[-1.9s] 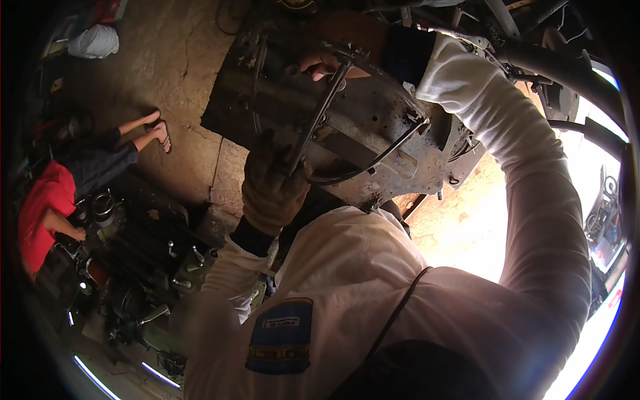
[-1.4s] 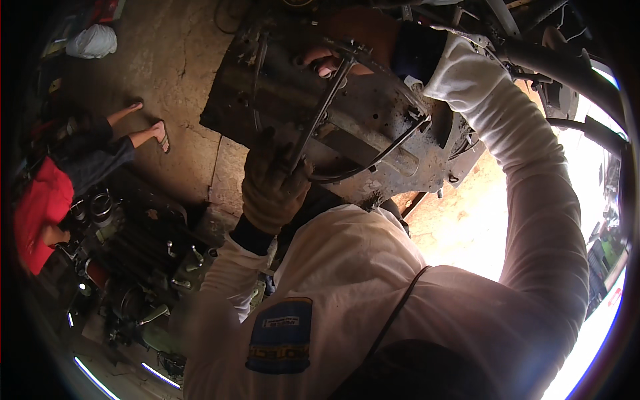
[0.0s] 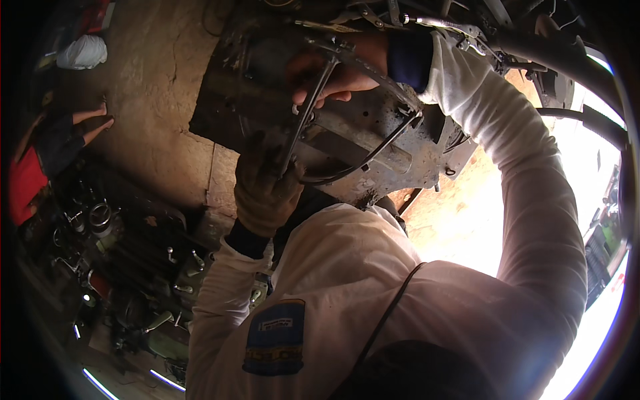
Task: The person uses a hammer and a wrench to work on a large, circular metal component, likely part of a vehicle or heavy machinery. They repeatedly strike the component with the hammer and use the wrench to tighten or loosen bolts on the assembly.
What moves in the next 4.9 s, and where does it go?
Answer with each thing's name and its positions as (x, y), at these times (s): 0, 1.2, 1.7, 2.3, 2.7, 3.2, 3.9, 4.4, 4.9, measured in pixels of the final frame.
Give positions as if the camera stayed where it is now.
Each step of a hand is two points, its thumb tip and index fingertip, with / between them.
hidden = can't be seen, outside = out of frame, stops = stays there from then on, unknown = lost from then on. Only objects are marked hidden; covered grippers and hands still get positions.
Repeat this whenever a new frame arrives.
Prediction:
small steel nut: hidden (307, 74) (309, 74) (310, 74) (311, 73) (309, 116) stops
left hand: (295, 167)/(301, 159) (309, 176)/(301, 155) stops
right hand: (291, 106)/(298, 100) (338, 59)/(321, 43) (336, 52)/(297, 35) (320, 80)/(282, 39) (319, 79)/(306, 65) (325, 123)/(298, 104) (326, 70)/(309, 52) (321, 105)/(305, 87) (313, 126)/(293, 109)

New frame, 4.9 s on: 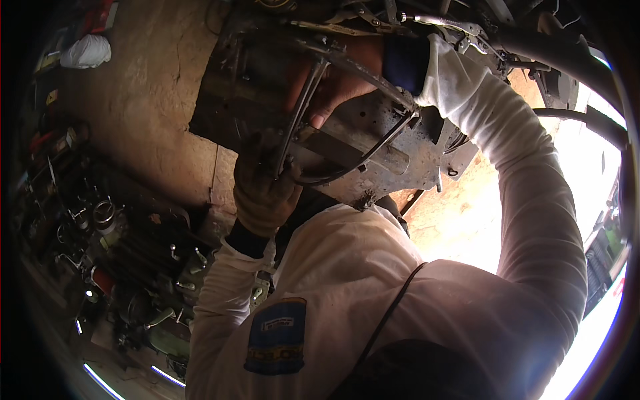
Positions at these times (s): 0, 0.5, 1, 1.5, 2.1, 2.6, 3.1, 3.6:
left hand: (309, 176)/(299, 153) (297, 170)/(298, 157) (298, 170)/(298, 156) (308, 176)/(299, 154) (299, 168)/(295, 157) (309, 176)/(299, 153) (297, 170)/(296, 159) (300, 173)/(295, 157)
right hand: (310, 127)/(290, 109) (316, 132)/(295, 112) (316, 133)/(290, 112) (312, 129)/(287, 110) (312, 129)/(285, 110) (315, 127)/(290, 107) (309, 136)/(282, 111) (304, 135)/(278, 122)

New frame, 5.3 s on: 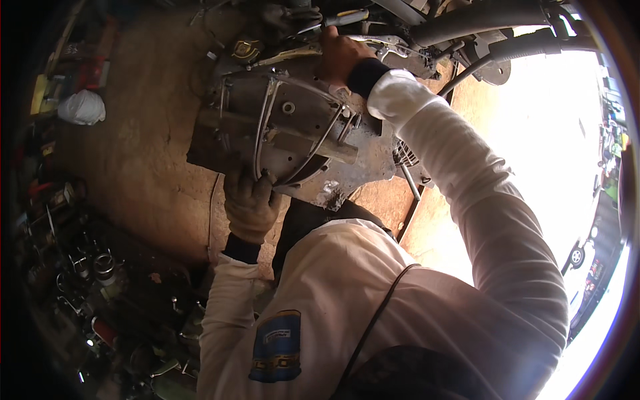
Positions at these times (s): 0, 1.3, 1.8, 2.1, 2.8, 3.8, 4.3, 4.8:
large open-end steel wrench: hidden (383, 35) (325, 43) (291, 62) (280, 66) (294, 74) (253, 70) (257, 73)
left hand: (277, 185)/(270, 175) (278, 188)/(275, 174) (268, 200)/(258, 175) (260, 159)/(219, 150) (261, 162)/(222, 149) (260, 159)/(229, 143) (262, 160)/(226, 145) (255, 162)/(236, 150)
right hand: (321, 65)/(334, 41) (389, 15)/(383, 24) (343, 9)/(339, 20) (305, 28)/(294, 42) (282, 38)/(272, 59) (307, 47)/(297, 62) (242, 47)/(247, 64) (249, 49)/(249, 63)

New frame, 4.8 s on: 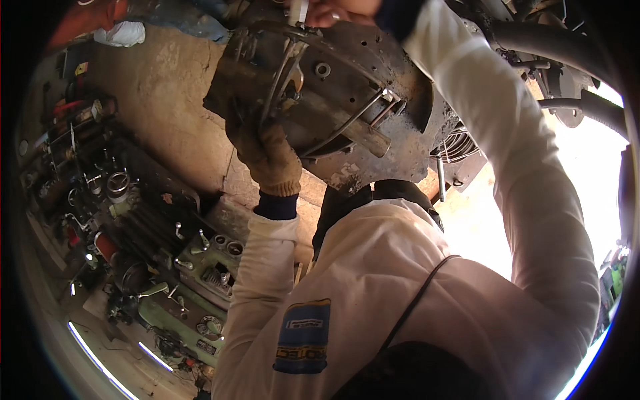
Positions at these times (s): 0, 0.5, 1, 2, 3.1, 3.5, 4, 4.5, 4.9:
large open-end steel wrench: (297, 20) (352, 17) (336, 28) (337, 23) (360, 25) (328, 22) (310, 20) (283, 26) (359, 54)
right hand: outside/(290, 7) outside outside/(346, 9) outside/(343, 0) outside outside/(326, 2) outside outside/(270, 8) (389, 22)/(364, 34)

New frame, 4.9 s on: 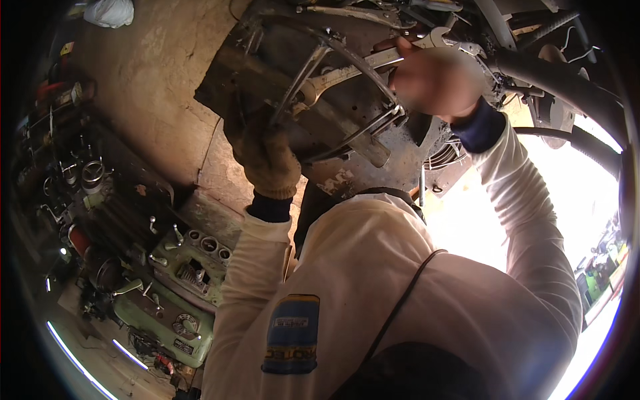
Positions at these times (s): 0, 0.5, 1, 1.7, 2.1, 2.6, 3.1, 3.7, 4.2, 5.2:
large open-end steel wrench: (366, 64) (341, 30) (285, 27) (344, 30) (295, 23) (372, 55) (327, 37) (362, 58) (344, 32) (362, 26)
right hand: (401, 37)/(373, 44) outside/(348, 11) outside/(282, 11) outside/(354, 8) outside/(288, 3) (410, 28)/(388, 37) outside/(336, 9) (387, 35)/(373, 47) outside/(355, 13) outside/(388, 5)

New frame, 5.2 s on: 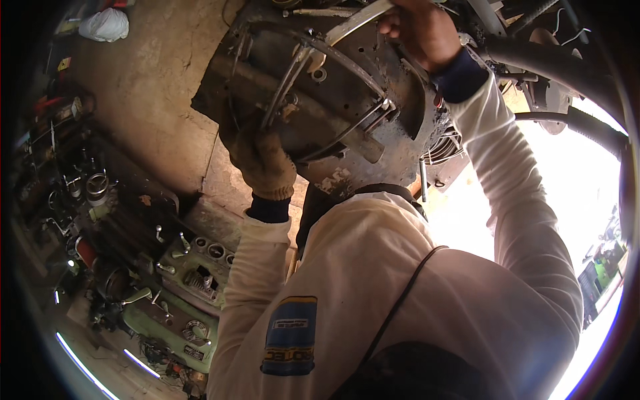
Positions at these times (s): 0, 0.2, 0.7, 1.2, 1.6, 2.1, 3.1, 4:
large open-end steel wrench: (352, 24) (340, 35) (315, 28) (318, 49) (347, 29) (287, 24) (332, 39) (355, 56)
right hand: outside/(377, 2) outside/(354, 12) outside/(313, 7) (339, 15)/(330, 20) outside/(369, 4) outside/(282, 6) outside/(354, 15) (385, 25)/(374, 39)

